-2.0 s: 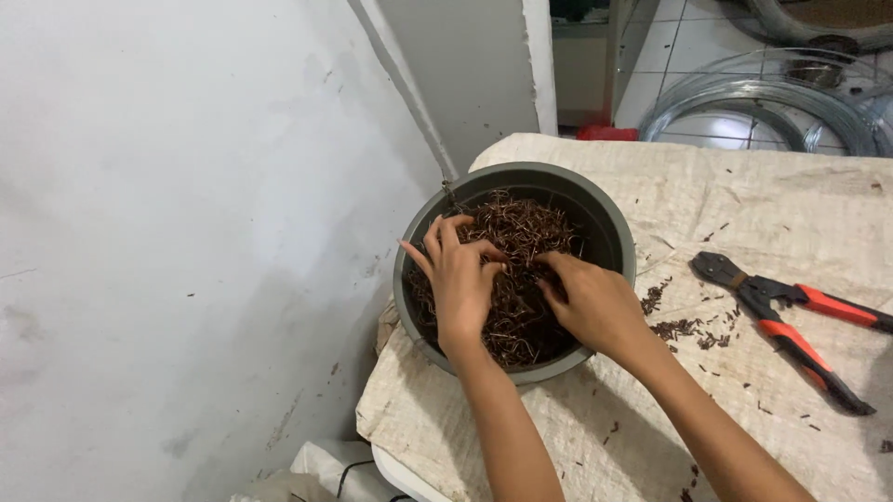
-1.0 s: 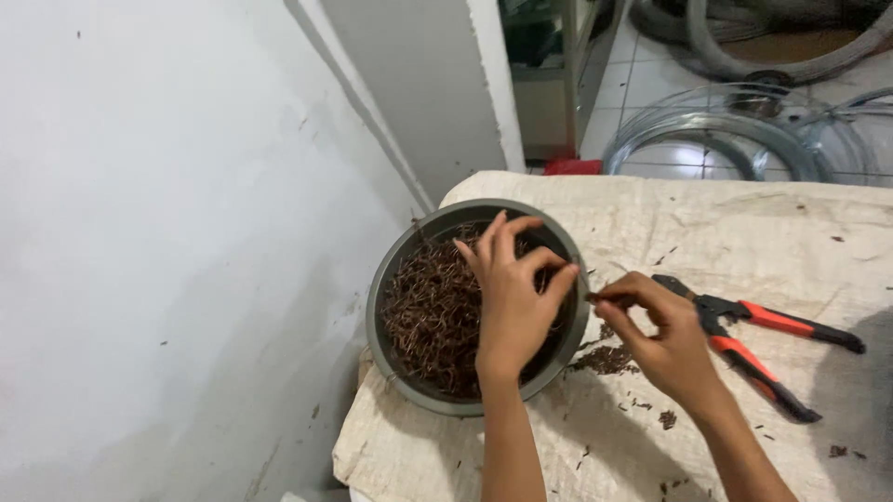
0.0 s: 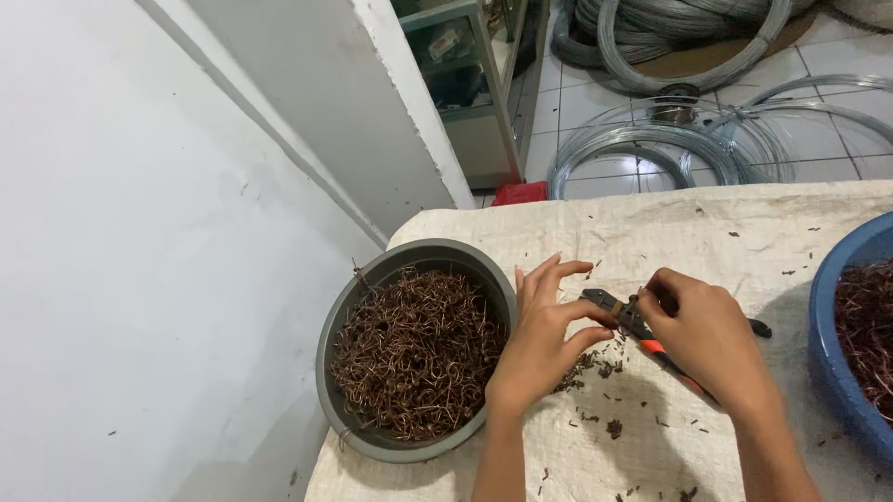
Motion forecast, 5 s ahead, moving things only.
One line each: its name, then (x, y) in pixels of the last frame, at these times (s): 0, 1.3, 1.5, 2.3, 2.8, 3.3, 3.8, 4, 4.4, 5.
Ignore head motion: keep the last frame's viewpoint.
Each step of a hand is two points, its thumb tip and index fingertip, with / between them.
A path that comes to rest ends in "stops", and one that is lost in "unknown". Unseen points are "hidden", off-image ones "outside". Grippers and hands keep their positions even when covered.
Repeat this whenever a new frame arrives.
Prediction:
orange and black wire cutters: (640, 328) (640, 328) (640, 328) (640, 328) (640, 328) (640, 328) (652, 324) (649, 320) (650, 294) (631, 310)
small bent copper wire piece: (628, 310) (615, 308) (618, 306) (629, 318) (625, 329) (617, 325) (608, 322) (606, 320) (608, 315) (585, 310)
left hand: (614, 333)/(614, 328) (615, 332)/(616, 328) (609, 325)/(609, 325) (624, 344)/(624, 342) (621, 348)/(621, 346) (608, 334)/(601, 337) (602, 333)/(595, 341) (598, 331)/(595, 338) (601, 331)/(599, 327) (578, 319)/(574, 321)
right hand: (646, 298)/(650, 313) (628, 294)/(622, 307) (632, 297)/(626, 307) (641, 309)/(638, 320) (628, 313)/(627, 315) (626, 309)/(641, 283) (677, 374)/(697, 317) (662, 354)/(689, 309) (663, 313)/(677, 308) (649, 350)/(654, 349)

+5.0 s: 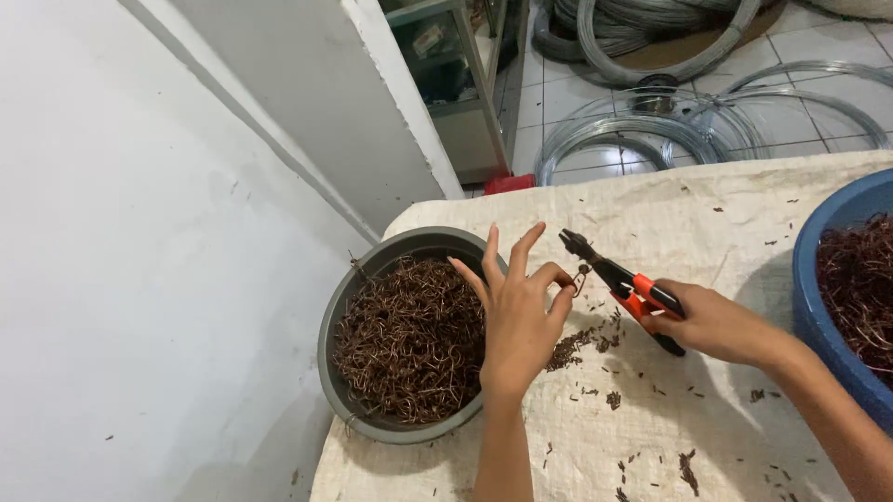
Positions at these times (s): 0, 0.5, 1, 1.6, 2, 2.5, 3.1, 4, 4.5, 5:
orange and black wire cutters: (624, 283) (632, 283) (643, 275) (645, 266) (634, 262) (632, 267) (633, 271) (627, 276) (623, 280) (641, 292)
small bent copper wire piece: (580, 279) (584, 283) (582, 280) (577, 265) (576, 241) (576, 240) (586, 245) (572, 247) (549, 250) (560, 248)
left hand: (575, 288)/(571, 291) (579, 292)/(574, 296) (578, 290)/(571, 292) (572, 275)/(567, 278) (560, 251)/(565, 260) (562, 247)/(569, 256) (576, 260)/(582, 265) (564, 262)/(568, 262) (545, 261)/(547, 263) (551, 258)/(554, 265)
right hand: (642, 320)/(647, 319) (648, 319)/(666, 334) (644, 326)/(666, 329) (641, 299)/(639, 284) (638, 297)/(654, 255) (639, 303)/(654, 258) (635, 300)/(647, 267) (645, 306)/(649, 301) (642, 309)/(658, 297) (641, 327)/(706, 298)

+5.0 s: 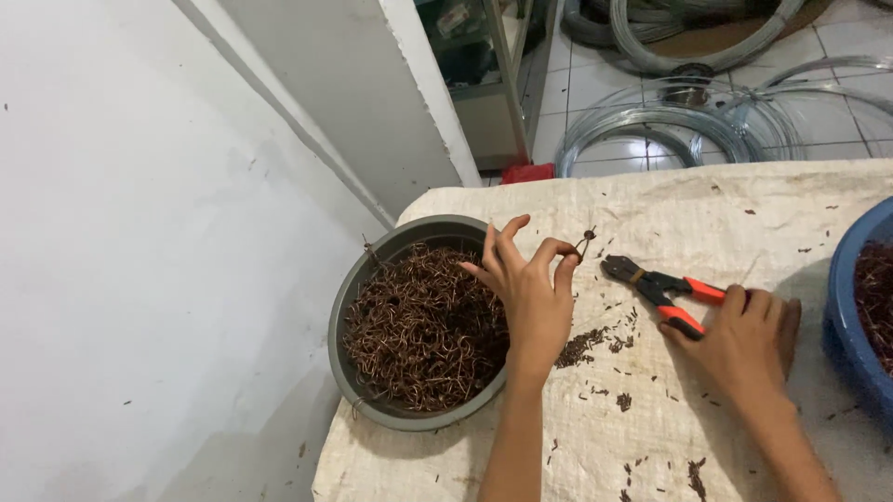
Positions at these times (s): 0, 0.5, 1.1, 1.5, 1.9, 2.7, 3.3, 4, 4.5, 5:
small bent copper wire piece: (585, 244) (621, 273) (640, 284) (658, 279) hidden hidden hidden hidden hidden hidden
left hand: (574, 254)/(576, 261) (613, 279)/(611, 275) (629, 292)/(624, 289) (657, 290)/(646, 285) (812, 359)/(806, 291) (511, 317)/(499, 293) (445, 327)/(431, 303) (445, 324)/(440, 315) (438, 315)/(438, 319) (449, 307)/(443, 309)
right hand: (660, 329)/(732, 303) (647, 280)/(640, 262) (646, 285)/(651, 275) (666, 285)/(665, 272) (873, 331)/outside (608, 353)/(620, 326) (473, 342)/(469, 320) (470, 307)/(466, 296) (469, 320)/(460, 298) (466, 322)/(461, 297)

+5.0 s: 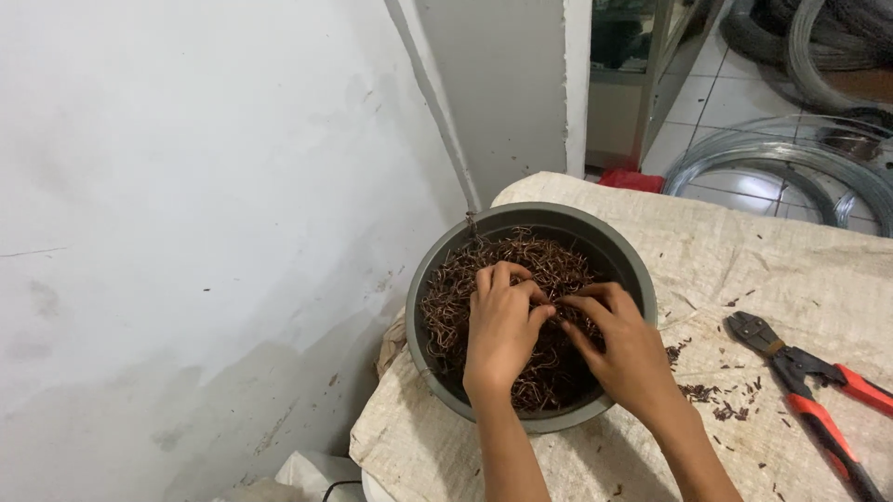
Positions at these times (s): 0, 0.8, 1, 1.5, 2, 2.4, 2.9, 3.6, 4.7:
orange and black wire cutters: (801, 372) (801, 372) (801, 372) (801, 372) (801, 372) (801, 372) (798, 370) (807, 348) (831, 363)
small curved copper wire piece: (557, 310) (648, 324) (734, 349) (805, 375) (802, 386) (791, 378) (793, 384) (766, 369) (750, 364)
left hand: (553, 308)/(542, 307) (621, 314)/(609, 313) (713, 373)/(713, 346) (798, 398)/(782, 368) (785, 389)/(781, 384) (762, 378)/(758, 378) (756, 379)/(759, 379) (724, 366)/(736, 361) (715, 366)/(721, 354)
right hand: (563, 328)/(563, 299) (659, 309)/(665, 304) (747, 333)/(751, 324) (821, 360)/(818, 352) (816, 361)/(807, 359) (820, 394)/(857, 383) (800, 428)/(879, 385) (822, 383)/(822, 410) (805, 402)/(805, 420)

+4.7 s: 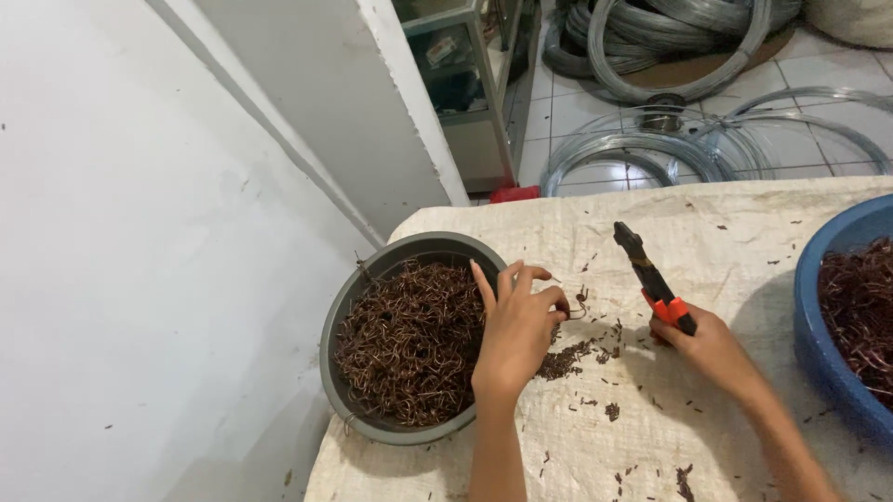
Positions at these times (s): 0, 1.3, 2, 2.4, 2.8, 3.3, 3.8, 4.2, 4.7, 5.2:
orange and black wire cutters: (657, 287) (636, 289) (635, 288) (640, 293) (638, 297) (637, 298) (634, 295) (627, 288) (619, 312) (624, 316)
small curved copper wire piece: (582, 305) (578, 268) (595, 276) (602, 282) (601, 284) (594, 280) (585, 277) (574, 276) (567, 290) (670, 291)
left hand: (561, 316)/(563, 306) (561, 283)/(559, 281) (567, 294)/(579, 291) (582, 301)/(588, 299) (577, 298)/(586, 300) (568, 295)/(575, 292) (561, 287)/(566, 287) (548, 284)/(556, 286) (559, 299)/(554, 292) (666, 298)/(665, 290)
right hand: (650, 323)/(658, 337) (656, 329)/(657, 263) (646, 324)/(658, 260) (652, 329)/(656, 261) (659, 328)/(656, 286) (657, 329)/(658, 304) (656, 322)/(658, 302) (656, 313)/(661, 297) (629, 339)/(658, 301) (666, 317)/(663, 301)

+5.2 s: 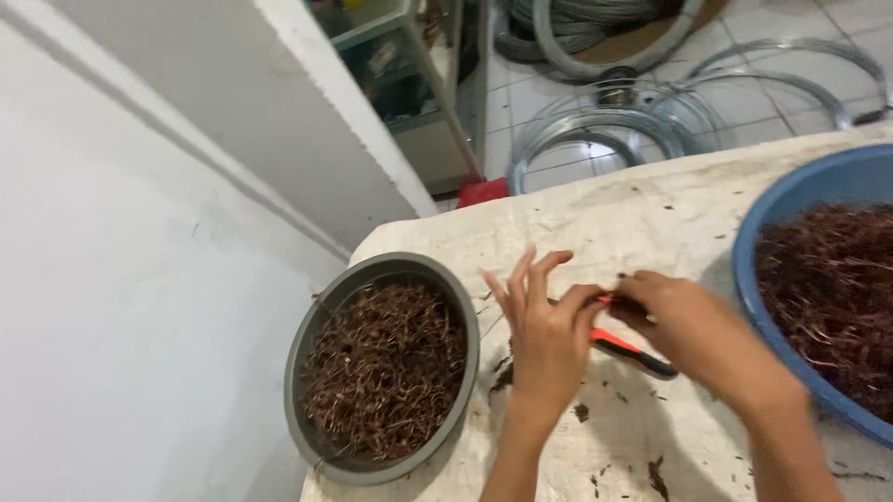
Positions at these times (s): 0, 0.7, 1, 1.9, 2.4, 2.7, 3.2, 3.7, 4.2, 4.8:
small twisted copper wire piece: hidden hidden hidden hidden hidden hidden hidden hidden (403, 331) (481, 297)
left hand: (603, 302)/(601, 293) (556, 327)/(549, 282) (427, 337)/(417, 310) (377, 356)/(373, 338) (382, 356)/(386, 342) (390, 361)/(392, 346) (379, 340)/(384, 332) (377, 334)/(378, 331) (390, 333)/(392, 337) (471, 319)/(471, 319)
right hand: (612, 317)/(609, 299) (662, 326)/(699, 308) (555, 355)/(568, 328) (432, 373)/(417, 363) (412, 332)/(410, 330) (427, 321)/(416, 319) (415, 349)/(405, 338) (406, 359)/(393, 340) (413, 330)/(406, 322) (494, 295)/(495, 291)

